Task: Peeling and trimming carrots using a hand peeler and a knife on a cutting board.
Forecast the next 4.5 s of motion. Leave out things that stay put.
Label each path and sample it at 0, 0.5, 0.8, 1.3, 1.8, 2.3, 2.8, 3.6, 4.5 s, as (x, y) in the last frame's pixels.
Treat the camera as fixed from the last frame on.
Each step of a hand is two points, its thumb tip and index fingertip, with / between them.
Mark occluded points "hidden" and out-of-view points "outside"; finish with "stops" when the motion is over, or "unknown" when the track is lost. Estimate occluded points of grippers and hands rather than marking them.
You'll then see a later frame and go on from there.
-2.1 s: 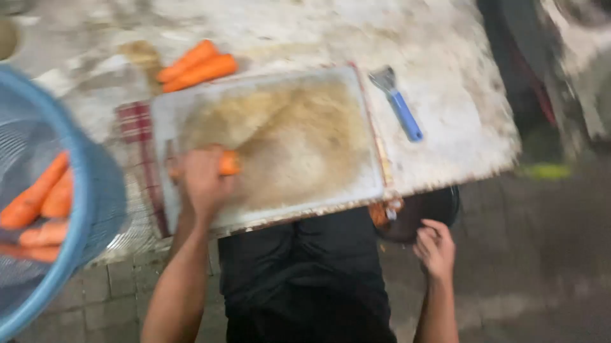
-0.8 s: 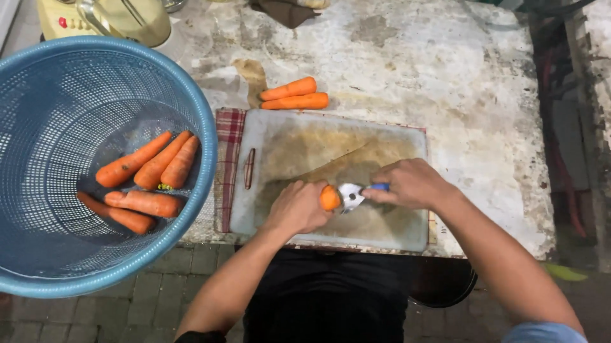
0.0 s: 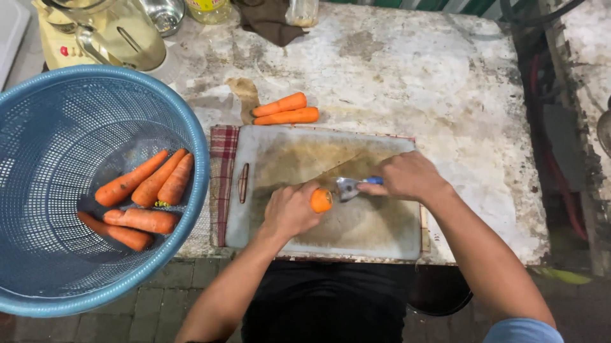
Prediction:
blue-handled peeler: (363, 184) (361, 193) (361, 188) (368, 197) (381, 182) (362, 197) (386, 180) (365, 196) (353, 202)
left hand: (322, 208)/(318, 194) (320, 204)/(316, 194) (311, 201)/(311, 192) (324, 203)/(319, 191) (314, 197)/(312, 192) (318, 203)/(320, 193) (319, 210)/(326, 186) (319, 199)/(321, 199) (315, 200)/(317, 197)
right hand: (360, 193)/(382, 189) (357, 197)/(382, 200) (358, 198)/(376, 195) (367, 201)/(387, 200) (380, 187)/(393, 192) (362, 204)/(380, 204) (383, 184)/(386, 181) (364, 202)/(385, 205) (351, 210)/(374, 208)

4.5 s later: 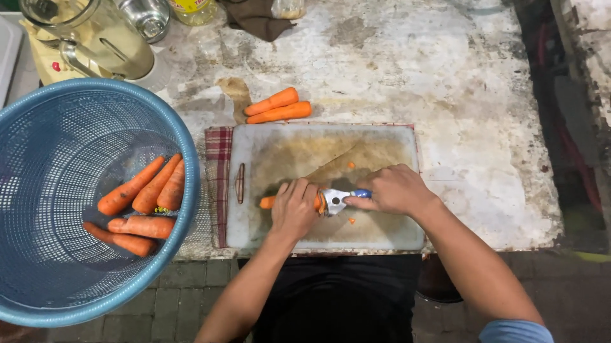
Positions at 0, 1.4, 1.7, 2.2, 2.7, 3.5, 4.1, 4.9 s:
blue-handled peeler: (351, 196) (363, 198) (353, 201) (358, 205) (353, 207) (359, 204) (384, 178) (411, 188)
peeled carrot: (294, 202) (297, 198) (300, 200) (306, 202) (303, 206) (312, 213) (268, 206) (293, 214)
left hand: (312, 197)/(314, 194) (323, 191)/(322, 193) (321, 194)/(320, 192) (322, 202)/(321, 190) (324, 211)/(324, 195) (326, 213)/(330, 203) (292, 208)/(284, 191) (315, 219)/(310, 198)
right hand: (347, 206)/(372, 202) (363, 202)/(383, 207) (352, 209)/(371, 207) (358, 210)/(378, 207) (353, 214)/(373, 207) (357, 209)/(379, 201) (384, 182)/(395, 179) (401, 194)/(412, 182)

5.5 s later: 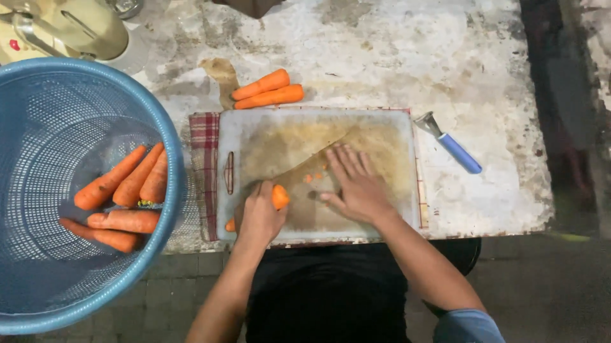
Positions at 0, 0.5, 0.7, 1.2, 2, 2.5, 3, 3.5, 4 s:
blue-handled peeler: (449, 144) (449, 144) (449, 144) (449, 144) (446, 141) (473, 148) (431, 156) (407, 167) (384, 188)
peeled carrot: (260, 209) (257, 209) (261, 201) (268, 198) (259, 166) (250, 126) (308, 77) (307, 140) (304, 185)
left hand: (283, 205)/(273, 187) (283, 203)/(269, 191) (283, 203)/(266, 188) (291, 196)/(273, 183) (253, 142)/(256, 146) (264, 136)/(246, 113) (309, 60)/(303, 58) (310, 129)/(278, 114) (327, 192)/(318, 176)
right hand: (316, 195)/(327, 151) (364, 229)/(357, 221) (422, 245)/(417, 238) (448, 272)/(450, 267) (451, 161)/(469, 141) (457, 162)/(458, 156) (411, 168)/(417, 160) (405, 176)/(399, 170) (383, 195)/(385, 193)

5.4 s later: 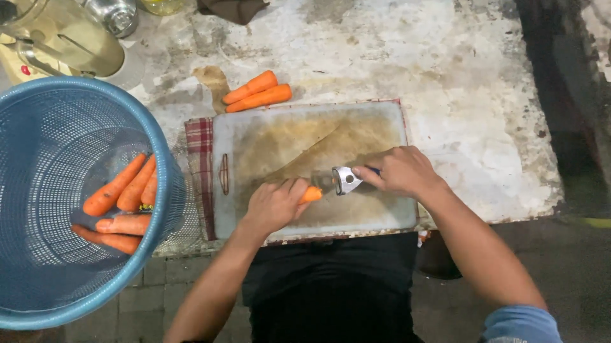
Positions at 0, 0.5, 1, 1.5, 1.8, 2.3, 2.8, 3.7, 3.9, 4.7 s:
blue-handled peeler: (363, 174) (366, 174) (354, 178) (350, 190) (355, 178) (353, 169) (347, 191) (384, 175) (389, 184) (438, 138)
peeled carrot: (289, 197) (285, 192) (294, 200) (307, 212) (312, 218) (307, 228) (309, 236) (262, 112) (266, 102) (266, 107)
left hand: (309, 198)/(302, 188) (305, 195)/(300, 189) (313, 193)/(307, 191) (323, 214)/(317, 209) (330, 213)/(323, 217) (321, 229)/(316, 228) (307, 229)/(311, 239) (282, 118)/(282, 93) (286, 109)/(295, 94) (332, 192)/(320, 154)
right hand: (354, 173)/(373, 181) (357, 171)/(373, 183) (351, 177)/(367, 180) (345, 188)/(364, 188) (351, 176)/(372, 175) (345, 168)/(365, 168) (338, 189)/(361, 186) (379, 186)/(388, 171) (382, 196)/(390, 182) (432, 144)/(439, 137)

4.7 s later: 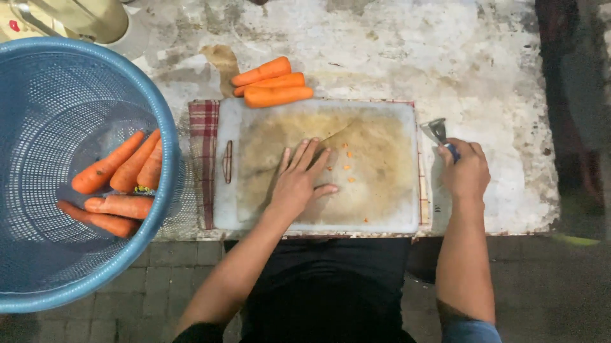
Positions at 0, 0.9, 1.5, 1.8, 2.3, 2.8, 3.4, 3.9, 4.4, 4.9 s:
blue-handled peeler: (447, 145) (460, 162) (460, 162) (460, 162) (460, 162) (460, 162) (460, 162) (460, 162) (477, 157) (398, 173)
long unpeeled carrot: (107, 166) (107, 166) (107, 166) (107, 166) (107, 166) (107, 166) (107, 166) (110, 165) outside (332, 161)
left hand: (338, 190)/(329, 150) (327, 184)/(328, 177) (331, 200)/(333, 199) (340, 205)/(343, 203) (341, 210)/(343, 205) (342, 209)/(343, 205) (180, 210)/(176, 207) (96, 175)/(103, 162) outside/(7, 163) (324, 170)/(322, 155)
right hand: (439, 150)/(447, 143) (355, 199)/(364, 181) (351, 211)/(347, 183) (356, 223)/(351, 206) (368, 233)/(359, 225) (373, 239)/(371, 237) (448, 258)/(446, 255) unknown

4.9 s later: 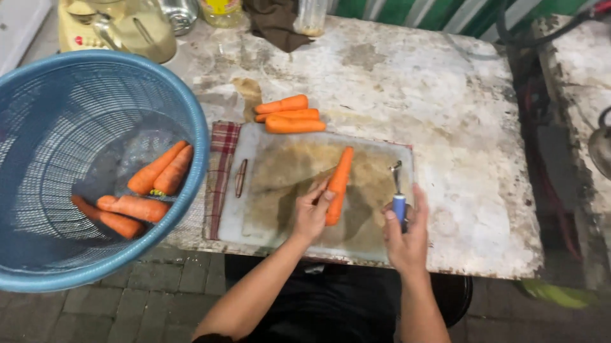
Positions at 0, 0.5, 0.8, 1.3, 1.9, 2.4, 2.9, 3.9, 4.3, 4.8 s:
blue-handled peeler: (399, 198) (378, 195) (371, 192) (358, 199) (348, 216) (351, 222) (383, 185) (355, 206) (349, 218) (378, 220)
long unpeeled carrot: (338, 186) (349, 195) (347, 193) (346, 184) (335, 165) (327, 148) (345, 185) (341, 171) (333, 156) (330, 161)
left hand: (331, 192)/(330, 179) (342, 194)/(343, 181) (341, 190)/(342, 179) (339, 181)/(340, 171) (331, 164)/(328, 157) (314, 144)/(319, 134) (333, 180)/(338, 178) (332, 169)/(335, 169) (326, 155)/(328, 154) (323, 154)/(331, 156)
right hand: (392, 214)/(413, 188) (370, 205)/(377, 180) (366, 202)/(371, 176) (353, 213)/(356, 190) (345, 227)/(346, 202) (350, 238)/(351, 213) (381, 202)/(384, 175) (354, 221)/(353, 196) (351, 231)/(350, 206) (380, 226)/(378, 202)

